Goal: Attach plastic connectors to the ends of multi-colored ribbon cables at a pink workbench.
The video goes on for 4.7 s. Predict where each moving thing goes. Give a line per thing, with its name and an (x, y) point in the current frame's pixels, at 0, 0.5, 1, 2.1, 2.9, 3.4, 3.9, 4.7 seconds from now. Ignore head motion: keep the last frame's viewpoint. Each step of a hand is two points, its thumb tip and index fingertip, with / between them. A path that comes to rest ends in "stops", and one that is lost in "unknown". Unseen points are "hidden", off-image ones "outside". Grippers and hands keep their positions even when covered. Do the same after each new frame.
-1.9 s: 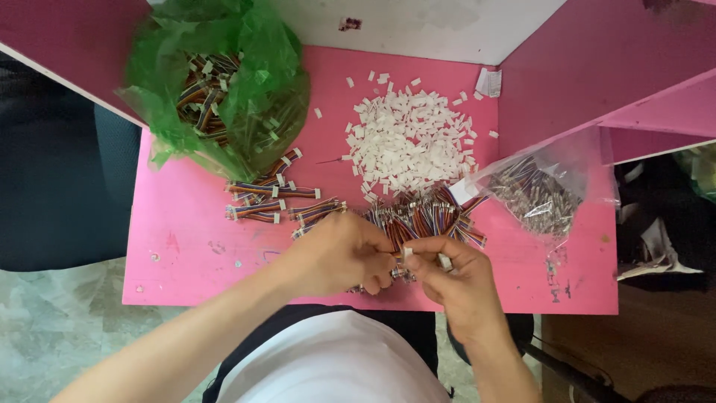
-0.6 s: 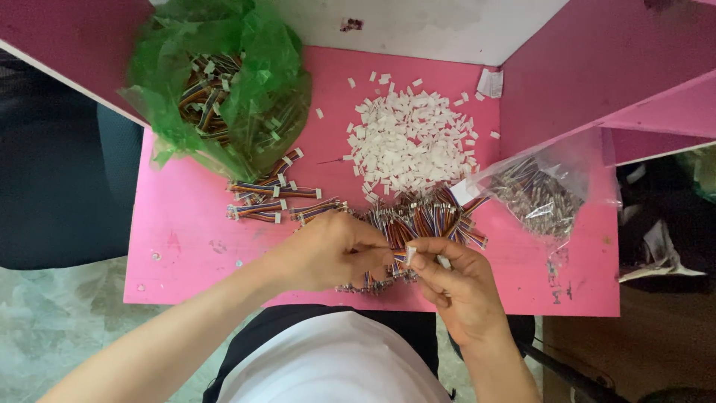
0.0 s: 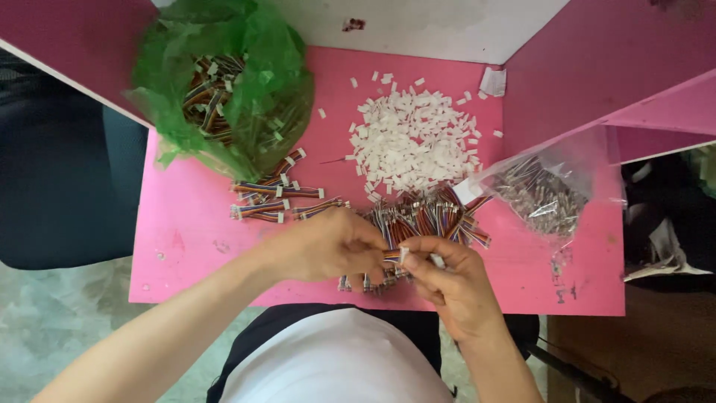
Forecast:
multi-colored ribbon cable: (388, 255) (382, 259) (383, 259) (379, 254) (375, 245) (386, 251) (362, 219) (323, 168)
white plastic connector: (404, 256) (394, 258) (394, 259) (391, 253) (388, 245) (398, 250) (372, 210) (329, 146)
left hand: (376, 262)/(381, 271) (376, 271)/(368, 278) (377, 273)/(369, 274) (370, 260)/(365, 261) (365, 252)/(361, 249) (378, 258)/(375, 250) (282, 174)/(285, 169) (260, 249)/(259, 240)
right hand: (410, 263)/(404, 250) (400, 265)/(396, 253) (399, 266)/(395, 253) (387, 261)/(386, 250) (400, 254)/(394, 242) (403, 258)/(397, 243) (471, 218)/(454, 233) (440, 229)/(438, 236)

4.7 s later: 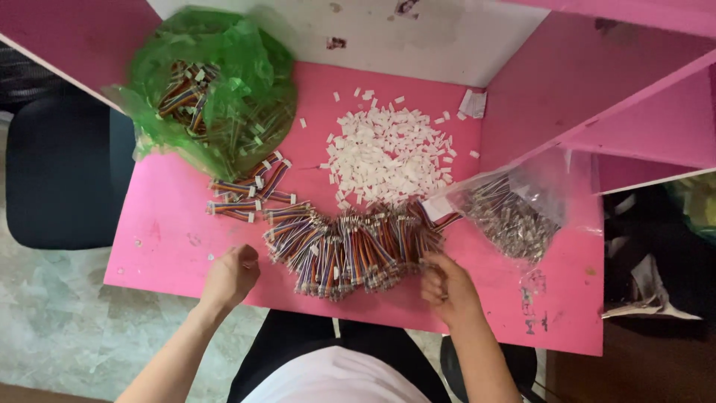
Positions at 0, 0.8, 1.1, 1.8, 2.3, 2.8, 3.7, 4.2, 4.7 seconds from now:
multi-colored ribbon cable: hidden (367, 245) (367, 262) (358, 274) (370, 291) (377, 290) (357, 284) (363, 281) (366, 270)
white plastic connector: hidden hidden hidden (378, 250) (396, 268) (402, 280) (391, 273) (387, 274) (386, 267)
handful of white connectors: hidden hidden hidden (409, 267) (426, 292) (414, 276) (416, 269) (417, 265) (421, 263)
left hand: (255, 265)/(254, 256) (373, 260)/(384, 264) (365, 234)/(382, 235) (370, 259)/(382, 267) (387, 279)/(394, 289) (391, 286)/(398, 296) (374, 277)/(376, 293) (372, 276)/(375, 285) (375, 275)/(371, 283)
right hand: (428, 256)/(426, 263) (381, 267)/(376, 269) (391, 272)/(380, 274) (413, 248)/(388, 237) (408, 261)/(392, 262) (401, 272)/(383, 253) (405, 269)/(395, 268) (400, 271)/(388, 265) (392, 269)/(387, 262)

